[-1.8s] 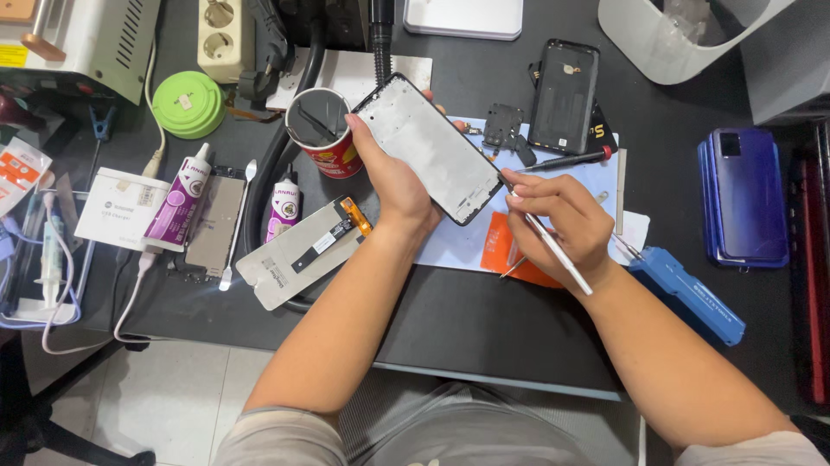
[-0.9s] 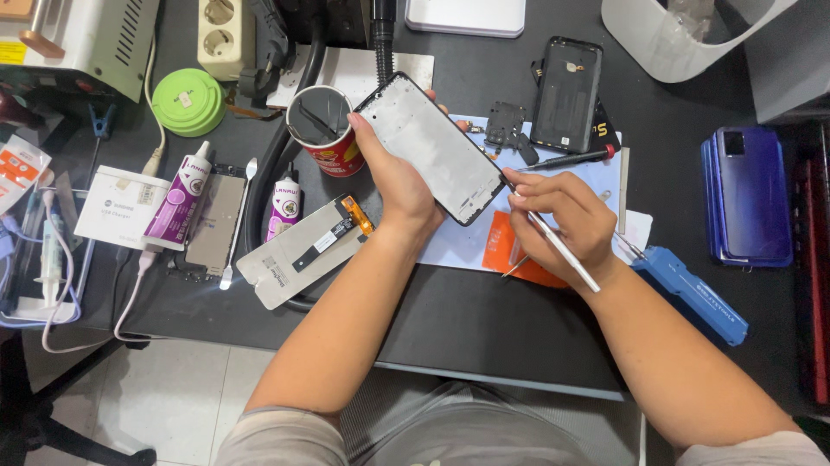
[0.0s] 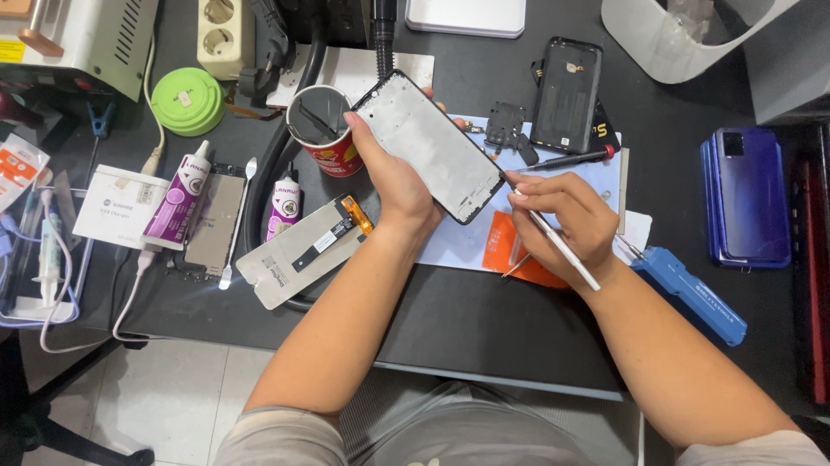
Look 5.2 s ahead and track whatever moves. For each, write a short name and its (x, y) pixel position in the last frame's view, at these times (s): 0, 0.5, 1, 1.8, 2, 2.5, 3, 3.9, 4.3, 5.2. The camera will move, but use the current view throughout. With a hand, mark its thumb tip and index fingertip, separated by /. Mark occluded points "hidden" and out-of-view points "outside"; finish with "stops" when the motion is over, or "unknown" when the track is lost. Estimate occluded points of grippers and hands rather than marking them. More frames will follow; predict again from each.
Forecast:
phone frame with silver plate: (427, 146) (429, 146) (430, 145) (445, 147) (443, 147) (456, 153) (452, 154) (451, 152) (449, 154) (474, 169)
silver craft knife: (554, 237) (556, 238) (567, 233) (528, 218) (525, 220) (541, 208) (528, 215) (524, 211) (516, 214) (552, 257)
left hand: (345, 115)/(429, 89) (347, 117)/(429, 90) (346, 115)/(430, 86) (376, 136)/(456, 97) (377, 124)/(456, 97) (400, 148)/(465, 105) (383, 125)/(464, 102) (393, 135)/(465, 104) (386, 131)/(461, 106) (387, 111)/(378, 92)
right hand: (510, 198)/(518, 196) (512, 197)/(518, 194) (524, 190)/(537, 188) (511, 186)/(522, 185) (507, 187)/(518, 186) (509, 195)/(522, 185) (509, 210)/(523, 195) (507, 190)/(515, 182) (504, 195)/(518, 188) (530, 215)/(529, 208)

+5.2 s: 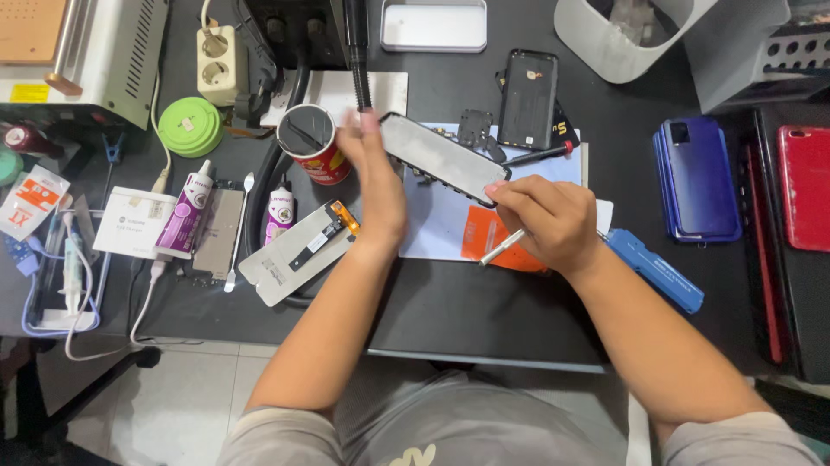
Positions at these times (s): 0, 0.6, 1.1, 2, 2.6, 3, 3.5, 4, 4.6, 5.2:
phone frame with silver plate: (444, 159) (437, 199) (434, 201) (435, 206) stops
silver craft knife: (520, 234) (555, 244) (662, 230) (546, 233) (545, 234) (548, 231) (549, 221) stops
left hand: (360, 111)/(354, 96) (456, 231)/(477, 205) (460, 232)/(470, 214) (463, 237)/(478, 207) stops
right hand: (499, 198)/(495, 191) (517, 239)/(516, 211) (623, 186)/(603, 182) (514, 216)/(517, 209) stops

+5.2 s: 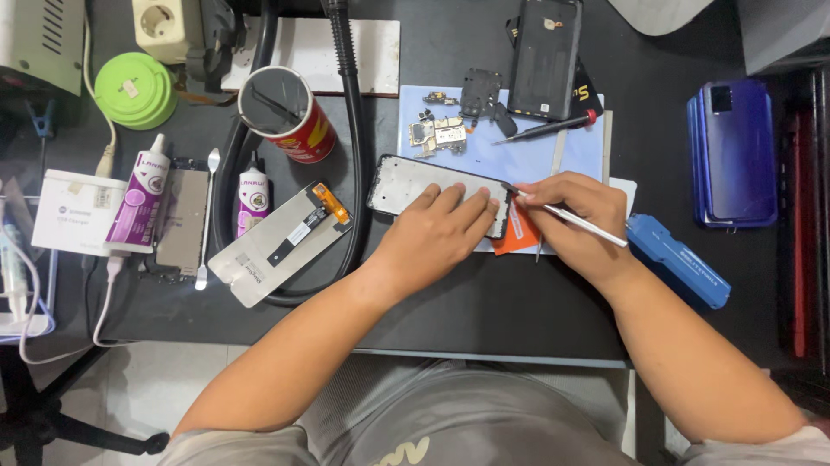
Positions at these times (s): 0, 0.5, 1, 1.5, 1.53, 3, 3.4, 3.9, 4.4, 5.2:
silver craft knife: (569, 216) (569, 211) (611, 229) (602, 162) (598, 162) (562, 202) stops
right hand: (526, 203)/(529, 198) (528, 199)/(531, 195) (611, 222)/(564, 182) (614, 177)/(585, 151) (594, 181)/(568, 159) (541, 206)/(529, 191) (543, 206)/(530, 193) (545, 210)/(535, 195) (546, 202)/(542, 194) (541, 209)/(537, 197)

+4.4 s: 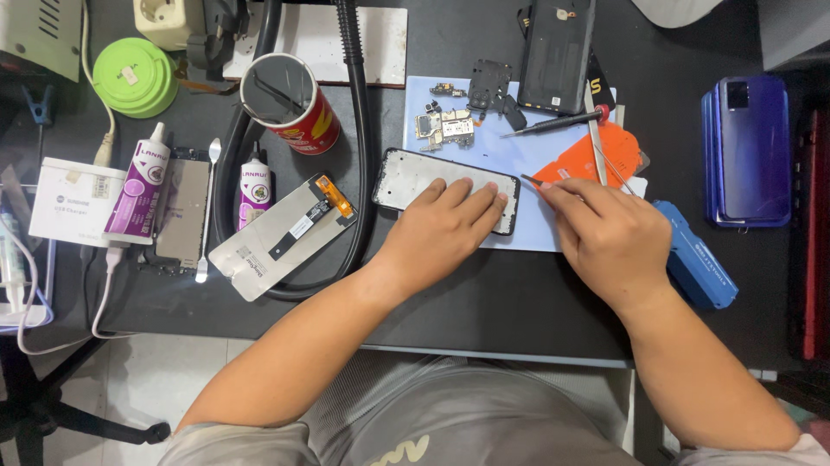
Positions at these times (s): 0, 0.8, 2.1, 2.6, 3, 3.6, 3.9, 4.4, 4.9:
silver craft knife: (573, 201) (568, 201) (560, 204) (568, 194) (517, 180) (515, 187) (519, 189) (519, 196) (560, 175)
right hand: (553, 201)/(550, 192) (548, 208)/(544, 196) (541, 206)/(535, 194) (525, 192)/(535, 170) (519, 181)/(527, 175) (520, 182)/(531, 180) (520, 186)/(531, 178) (511, 198)/(520, 184) (525, 183)/(544, 169)

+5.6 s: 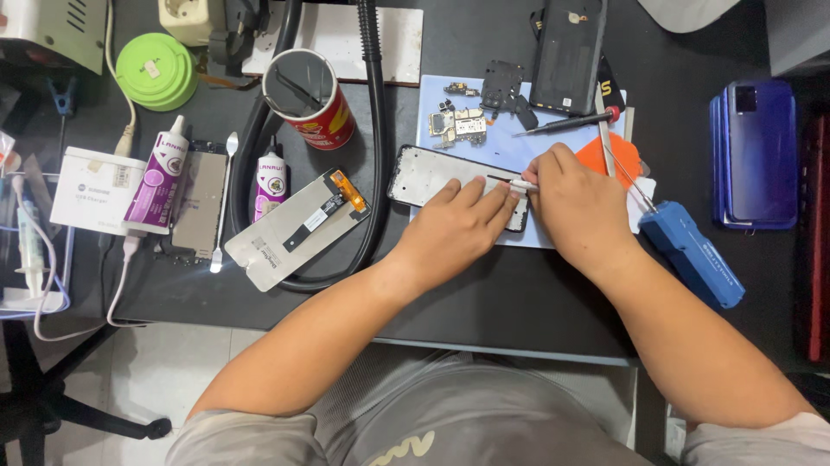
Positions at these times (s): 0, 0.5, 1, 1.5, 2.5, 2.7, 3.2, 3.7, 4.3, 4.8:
silver craft knife: (536, 188) (537, 188) (543, 195) (570, 168) (598, 203) (593, 214) (584, 221) (586, 213) (582, 217) (588, 200)
right hand: (526, 179)/(540, 178) (528, 181)/(543, 176) (528, 194)/(542, 183) (564, 159)/(579, 153) (557, 177)/(563, 176) (550, 190)/(560, 189) (546, 193)/(553, 190) (544, 190)/(549, 189) (543, 195)/(551, 195) (537, 195)/(580, 195)

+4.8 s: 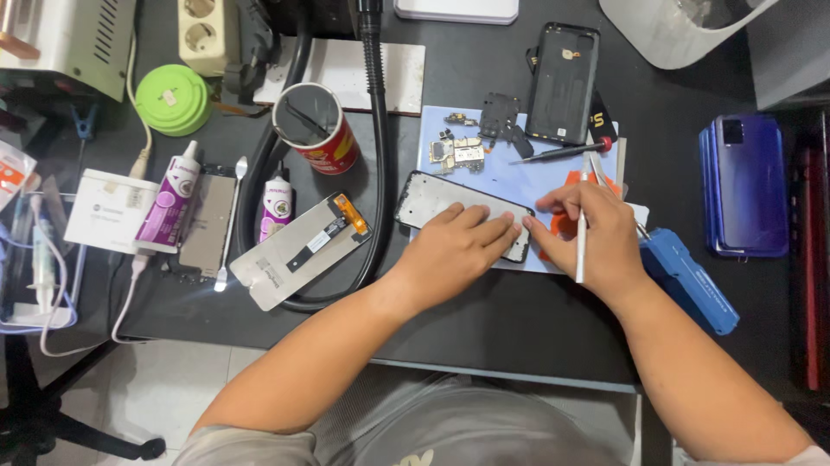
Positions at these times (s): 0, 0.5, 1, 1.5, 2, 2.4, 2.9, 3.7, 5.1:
silver craft knife: (582, 227) (551, 219) (555, 223) (550, 223) (551, 225) (575, 196) (629, 197) (571, 207) (570, 213)
right hand: (533, 221)/(574, 222) (533, 215)/(549, 213) (536, 218)/(549, 216) (535, 217)/(542, 210) (537, 223)/(548, 218) (530, 249)/(571, 180) (638, 173)/(657, 146) (557, 214)/(546, 199) (554, 219)/(550, 207)

